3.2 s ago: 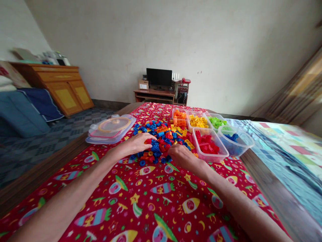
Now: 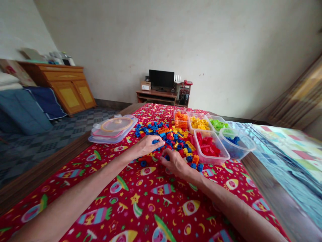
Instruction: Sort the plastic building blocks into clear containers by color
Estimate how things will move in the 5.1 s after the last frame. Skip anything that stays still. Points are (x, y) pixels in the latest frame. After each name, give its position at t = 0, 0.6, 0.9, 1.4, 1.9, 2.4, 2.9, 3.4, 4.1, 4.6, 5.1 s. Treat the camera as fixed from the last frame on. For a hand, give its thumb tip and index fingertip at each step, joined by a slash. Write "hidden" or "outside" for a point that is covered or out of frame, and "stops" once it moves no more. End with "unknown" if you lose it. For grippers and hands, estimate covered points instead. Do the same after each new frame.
handful of blue blocks: (156, 142) (167, 155) (168, 155) (168, 155) (208, 124) (234, 140) stops
small blue block: (200, 167) (200, 167) (200, 167) (200, 167) (200, 167) (200, 167) (200, 167) (200, 167) (200, 167) (200, 167) (195, 158)
left hand: (165, 143)/(162, 146) (169, 148)/(170, 145) (167, 152)/(170, 139) (167, 150)/(172, 136) (167, 143)/(171, 134) (167, 144)/(169, 142) (148, 153)/(151, 140) (162, 165)/(158, 141) (199, 174)/(200, 169) (194, 164)/(195, 160) (189, 166)/(193, 164)
right hand: (161, 159)/(162, 159) (170, 144)/(161, 149) (170, 144)/(161, 149) (169, 143)/(164, 150) (204, 119)/(203, 124) (239, 124)/(238, 128) (197, 129)/(196, 136) (188, 135)/(189, 141) (196, 128)/(196, 134) stops

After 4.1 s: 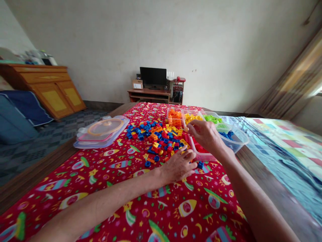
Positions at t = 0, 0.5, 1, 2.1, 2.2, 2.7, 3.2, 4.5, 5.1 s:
handful of yellow blocks: hidden hidden hidden hidden hidden (171, 148) hidden (174, 144) (171, 156)
small blue block: (200, 165) (200, 165) (189, 157) hidden hidden hidden hidden hidden hidden
left hand: (194, 172)/(196, 167) (189, 163)/(190, 158) (184, 165)/(188, 163) (167, 149)/(170, 144) (167, 149)/(170, 144) (162, 143)/(167, 142) (167, 149)/(169, 145) (157, 148)/(158, 151) (162, 147)/(158, 149)
right hand: (188, 126)/(188, 132) (188, 126)/(188, 133) (188, 127)/(187, 132) (179, 145)/(175, 143) (179, 149)/(174, 145) (177, 149)/(172, 147) unknown

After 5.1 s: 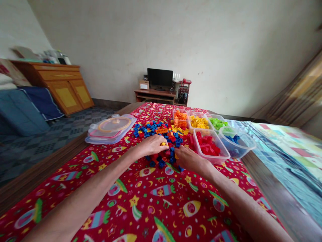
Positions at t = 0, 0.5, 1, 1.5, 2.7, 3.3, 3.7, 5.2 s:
handful of yellow blocks: (177, 156) (180, 151) (180, 150) (178, 149) (195, 142) (207, 117) hidden (198, 121)
left hand: (168, 146)/(164, 149) (174, 140)/(168, 144) (172, 138)/(172, 137) (175, 130)/(180, 133) (166, 143)/(169, 140) (164, 142)/(170, 139) (164, 142)/(169, 139) (162, 137)/(163, 140)
right hand: (180, 158)/(177, 159) (175, 145)/(174, 144) (172, 141)/(174, 142) (168, 145)/(168, 144) (190, 128)/(191, 129) (205, 111)/(205, 112) unknown

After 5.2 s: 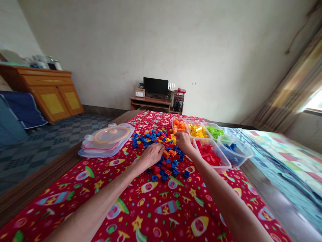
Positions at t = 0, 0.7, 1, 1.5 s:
left hand: (163, 148)/(165, 151) (159, 145)/(160, 150) (158, 141)/(161, 144) (161, 143)/(163, 142)
right hand: (179, 139)/(174, 136) (176, 143)/(173, 143) (180, 142)/(176, 141) (172, 146)/(170, 144)

